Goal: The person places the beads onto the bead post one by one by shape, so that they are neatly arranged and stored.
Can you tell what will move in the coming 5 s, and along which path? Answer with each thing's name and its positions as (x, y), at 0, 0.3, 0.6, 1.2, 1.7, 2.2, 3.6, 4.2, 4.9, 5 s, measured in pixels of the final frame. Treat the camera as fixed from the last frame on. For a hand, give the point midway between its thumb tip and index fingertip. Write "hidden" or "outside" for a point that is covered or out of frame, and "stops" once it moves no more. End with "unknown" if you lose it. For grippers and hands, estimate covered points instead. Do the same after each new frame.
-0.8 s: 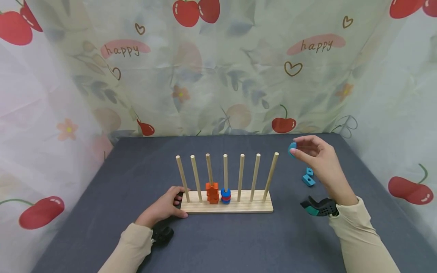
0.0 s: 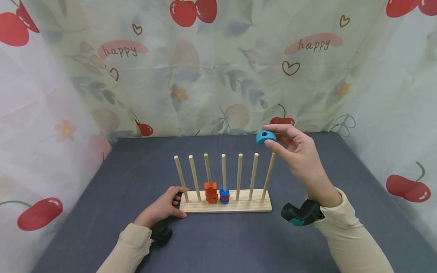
light blue semicircular bead: (266, 137) (255, 139) (245, 147) (241, 154) (239, 169) (238, 183) (237, 199) stops
right hand: (264, 136) (254, 140) (245, 147) (241, 153) (240, 167) (238, 181) (238, 193) (240, 193) (257, 197) (264, 194)

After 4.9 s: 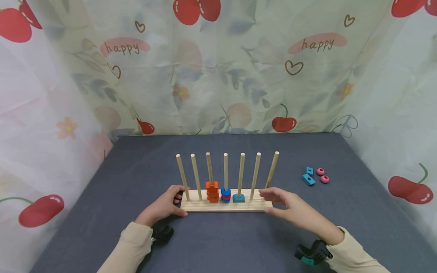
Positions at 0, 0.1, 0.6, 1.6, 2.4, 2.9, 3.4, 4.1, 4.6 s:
light blue semicircular bead: (309, 180) (309, 180) (308, 179) (308, 178) (296, 165) (293, 146) (269, 143) (244, 150) (243, 155)
right hand: (259, 196) (266, 194) (294, 171) (302, 176) (292, 164) (287, 145) (266, 143) (241, 150) (242, 153)

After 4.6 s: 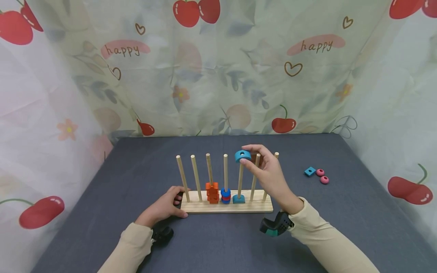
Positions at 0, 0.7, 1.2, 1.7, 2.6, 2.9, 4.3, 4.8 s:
light blue semicircular bead: (243, 155) (240, 183) (239, 194) stops
right hand: (242, 154) (239, 179) (238, 191) (238, 192) (249, 195) (260, 200) (304, 167) (302, 169)

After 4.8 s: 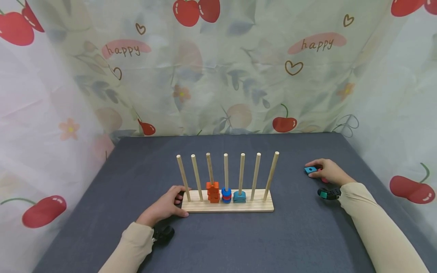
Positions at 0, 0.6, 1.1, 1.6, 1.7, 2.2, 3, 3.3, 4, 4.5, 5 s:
light blue semicircular bead: (311, 170) (310, 161) (300, 139) (288, 138) (285, 139) (257, 144) (242, 154) (242, 153) (241, 169) (239, 186) (239, 192)
right hand: (303, 169) (302, 160) (294, 141) (284, 137) (281, 138) (255, 144) (240, 153) (241, 152) (241, 167) (239, 184) (238, 190)

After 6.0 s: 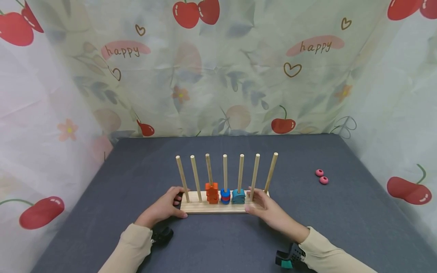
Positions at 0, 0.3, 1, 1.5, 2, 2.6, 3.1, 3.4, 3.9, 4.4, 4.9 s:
round pink bead: (324, 180) (324, 180) (324, 180) (324, 180) (324, 180) (325, 179) (328, 175) (325, 162) (303, 148) (282, 141) (261, 150)
right hand: (246, 195) (255, 200) (311, 164) (322, 167) (319, 175) (318, 178) (322, 173) (317, 162) (298, 148) (278, 141) (260, 151)

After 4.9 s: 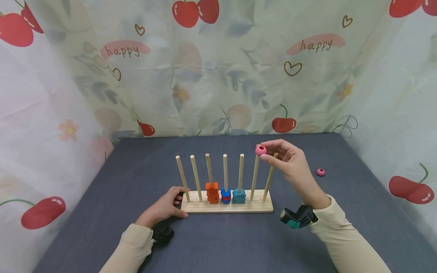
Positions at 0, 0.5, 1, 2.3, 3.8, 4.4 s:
round pink bead: (261, 150) (259, 152) (257, 161) (252, 198) stops
right hand: (260, 151) (258, 153) (254, 162) (252, 198) (299, 162) (313, 165)

